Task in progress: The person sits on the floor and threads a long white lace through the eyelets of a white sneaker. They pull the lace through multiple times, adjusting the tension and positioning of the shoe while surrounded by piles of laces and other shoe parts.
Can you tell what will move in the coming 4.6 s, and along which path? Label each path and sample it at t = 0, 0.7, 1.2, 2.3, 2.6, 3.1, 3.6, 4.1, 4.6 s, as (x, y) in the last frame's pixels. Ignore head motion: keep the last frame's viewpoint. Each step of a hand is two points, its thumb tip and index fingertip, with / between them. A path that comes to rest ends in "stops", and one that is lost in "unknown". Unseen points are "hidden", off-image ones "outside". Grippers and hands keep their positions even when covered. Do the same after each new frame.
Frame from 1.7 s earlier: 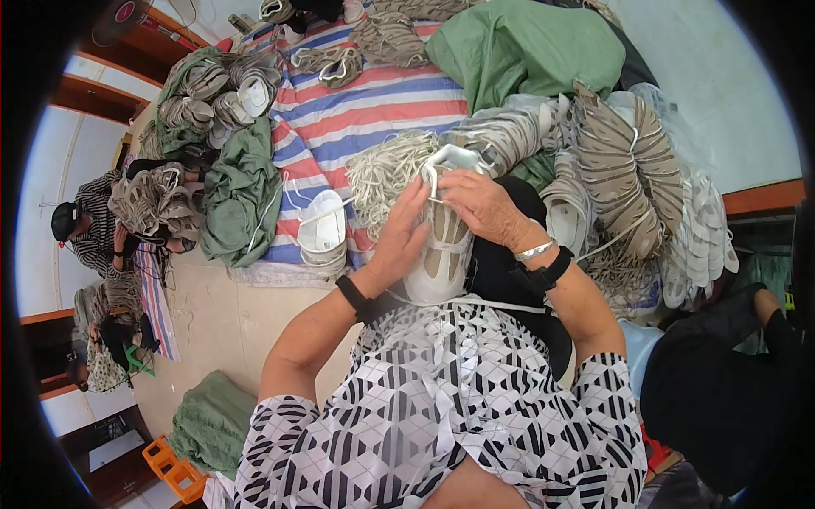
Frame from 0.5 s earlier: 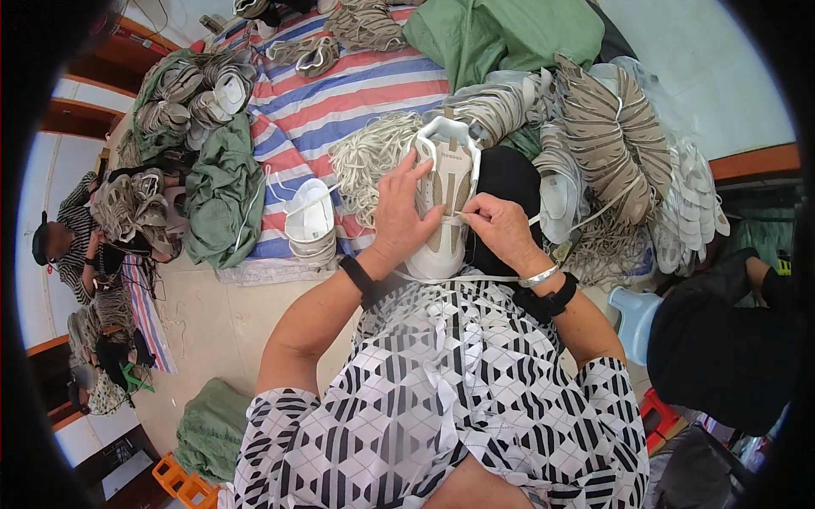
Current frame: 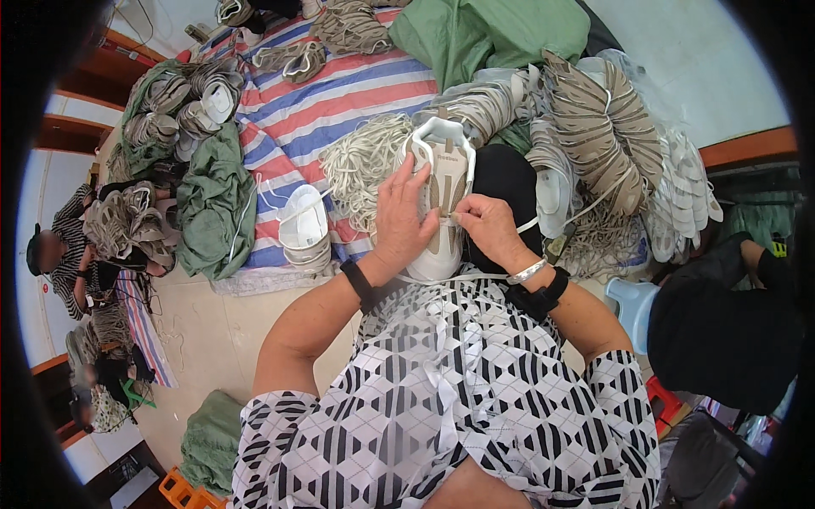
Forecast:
left hand: (429, 213)/(427, 165) (422, 219)/(434, 202) (428, 213)/(425, 209) (140, 315)/(140, 307) (160, 332)/(159, 326) (222, 204)/(231, 188) (449, 201)/(444, 198) (450, 207)/(444, 204) (453, 199)/(441, 210)
right hand: (458, 217)/(460, 217) (451, 215)/(452, 215) (472, 210)/(467, 209) (671, 232)/(669, 230) (690, 272)/(692, 261) (565, 148)/(557, 149) (467, 225)/(471, 228) (465, 218)/(469, 218) (460, 216)/(462, 213)

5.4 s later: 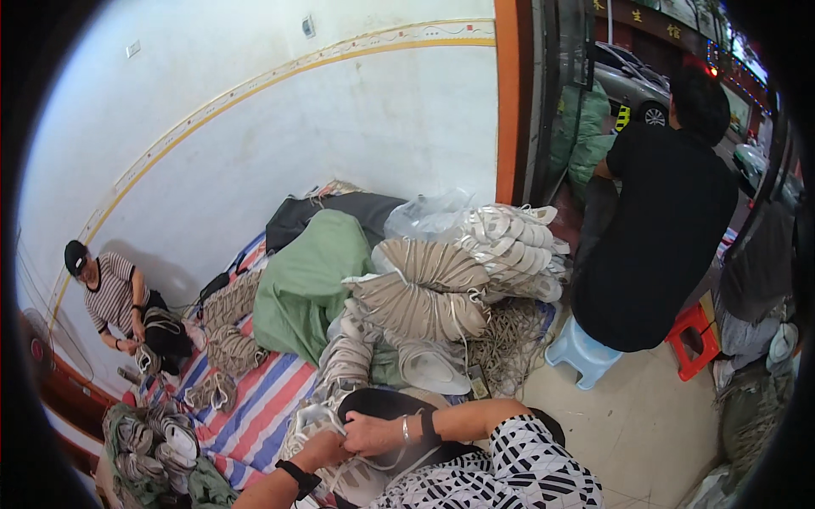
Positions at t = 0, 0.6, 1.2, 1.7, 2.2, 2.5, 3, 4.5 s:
long white shoelace: (341, 461) (343, 460) (360, 453) (348, 462) (351, 458) (351, 460) (347, 461) (345, 451)
left hand: (353, 454)/(343, 450) (326, 426)/(324, 432) (319, 455)/(320, 456) (329, 464)/(331, 460) (343, 465)/(348, 470) (346, 464)/(346, 470) (345, 468)/(339, 469) (302, 410)/(309, 405)
right hand: (361, 455)/(360, 450) (361, 453)/(360, 446) (454, 286)/(445, 278) (347, 443)/(356, 448) (338, 427)/(340, 435) (345, 451)/(349, 458) (349, 460)/(348, 462) (294, 389)/(296, 384)

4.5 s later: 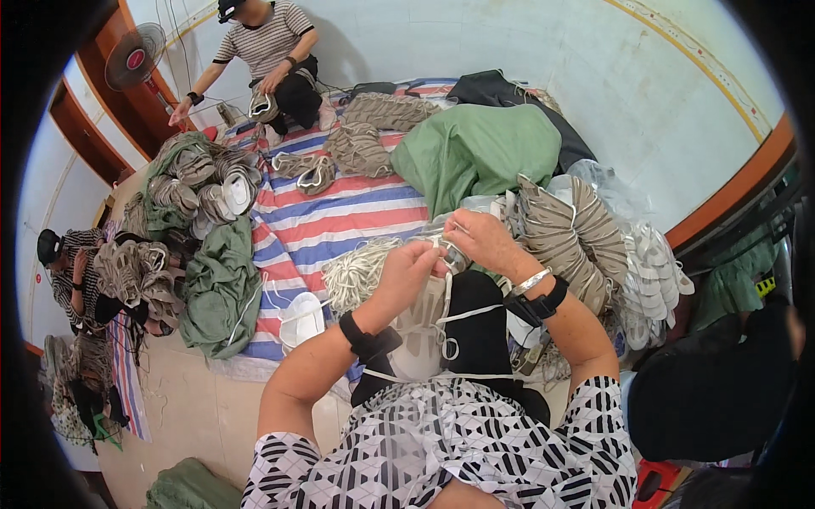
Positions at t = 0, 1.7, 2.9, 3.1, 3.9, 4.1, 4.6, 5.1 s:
long white shoelace: (441, 321) (499, 304) (428, 327) (431, 326) (436, 328) (431, 327) (427, 327) (420, 328)
left hand: (440, 254)/(445, 254) (489, 301)/(488, 312) (389, 332)/(395, 332) (404, 335)/(400, 332) (414, 335)/(409, 332) (402, 331)/(401, 319) (422, 357)/(393, 303) (410, 341)/(406, 316)
right hand: (449, 230)/(451, 227) (681, 110)/(673, 98) (465, 331)/(462, 335) (446, 334)/(445, 336) (475, 359)/(482, 354) (484, 335)/(492, 334) (444, 199)/(458, 216) (458, 193)/(499, 192)

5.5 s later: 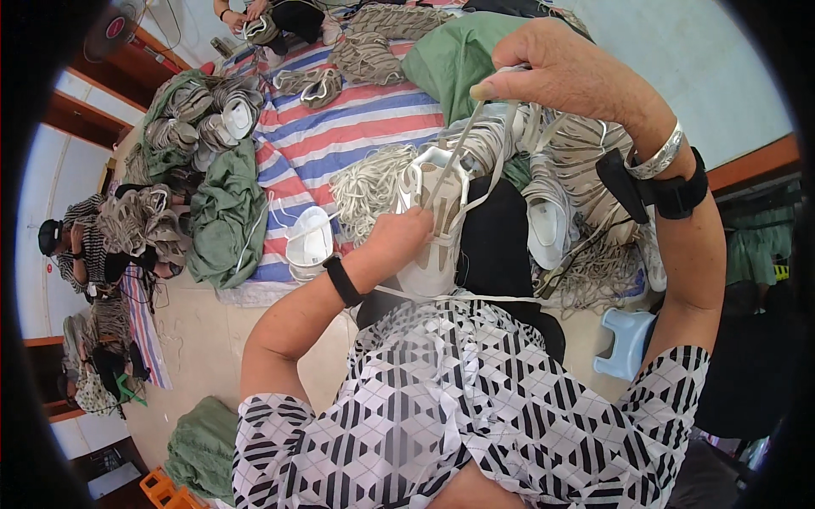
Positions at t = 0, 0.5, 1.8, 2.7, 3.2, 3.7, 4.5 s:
long white shoelace: (437, 230) (442, 213) (442, 231) (431, 232) stops
left hand: (429, 236)/(424, 227) (445, 243)/(440, 234) (425, 221)/(423, 196) (143, 254)/(138, 255) (271, 200)/(275, 193) (399, 210)/(408, 203) (409, 224)/(407, 232)
right hand: (486, 91)/(539, 85) (469, 70)/(510, 60) (519, 84)/(582, 96) (667, 260)/(665, 254) (573, 220)/(568, 210) (465, 235)/(471, 237) (462, 236)/(464, 238)

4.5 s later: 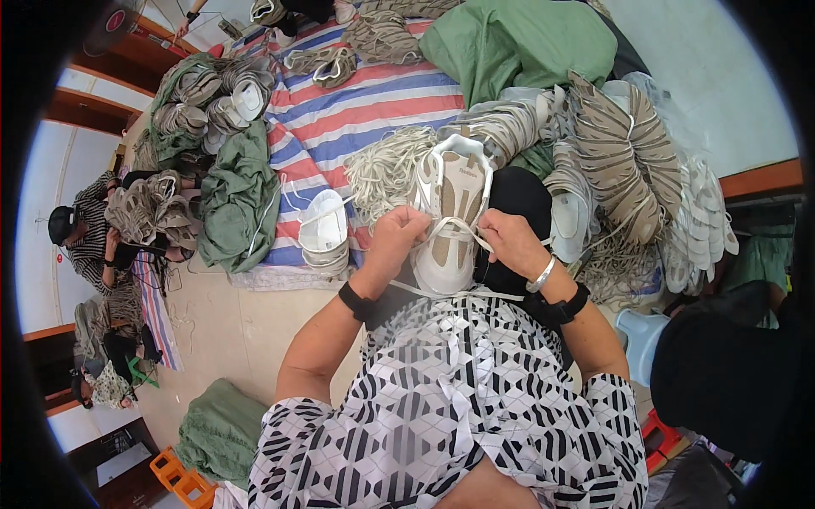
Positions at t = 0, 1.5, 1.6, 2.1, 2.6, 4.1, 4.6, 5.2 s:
left hand: (427, 216)/(425, 224) (455, 172)/(454, 177) (454, 159)/(455, 168) (462, 176)/(468, 169) (288, 132)/(292, 122) (417, 210)/(413, 206) (310, 146)/(310, 134) (191, 162)/(188, 155)
right hand: (483, 230)/(485, 232) (475, 217)/(473, 215) (495, 178)/(487, 181) (493, 163)/(483, 185) (686, 166)/(680, 165) (469, 240)/(474, 242) (502, 231)/(509, 240) (491, 205)/(480, 202)

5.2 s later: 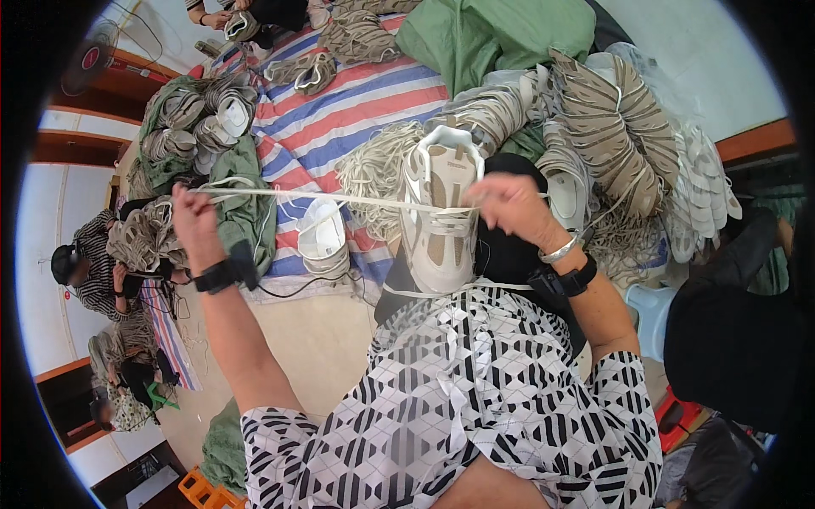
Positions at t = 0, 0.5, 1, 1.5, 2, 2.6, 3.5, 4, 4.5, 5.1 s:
long white shoelace: (443, 213) (442, 214) (444, 215) (441, 218) (444, 218) (449, 217) (453, 210) (455, 219) (440, 199) (460, 208)
left hand: (180, 188)/(177, 181) (252, 217)/(254, 215) (401, 199)/(407, 190) (420, 210)/(421, 222) (417, 205)/(421, 219) (431, 201)/(426, 192) (448, 156)/(457, 156) (490, 202)/(494, 210) (245, 180)/(249, 169) (446, 215)/(442, 205)
right hand: (480, 196)/(468, 193) (553, 222)/(554, 237) (485, 205)/(480, 200) (478, 210)/(482, 210) (486, 214)/(489, 212) (488, 206)/(478, 197) (475, 157)/(466, 158) (498, 154)/(495, 180) (689, 171)/(686, 168) (493, 179)/(492, 193)

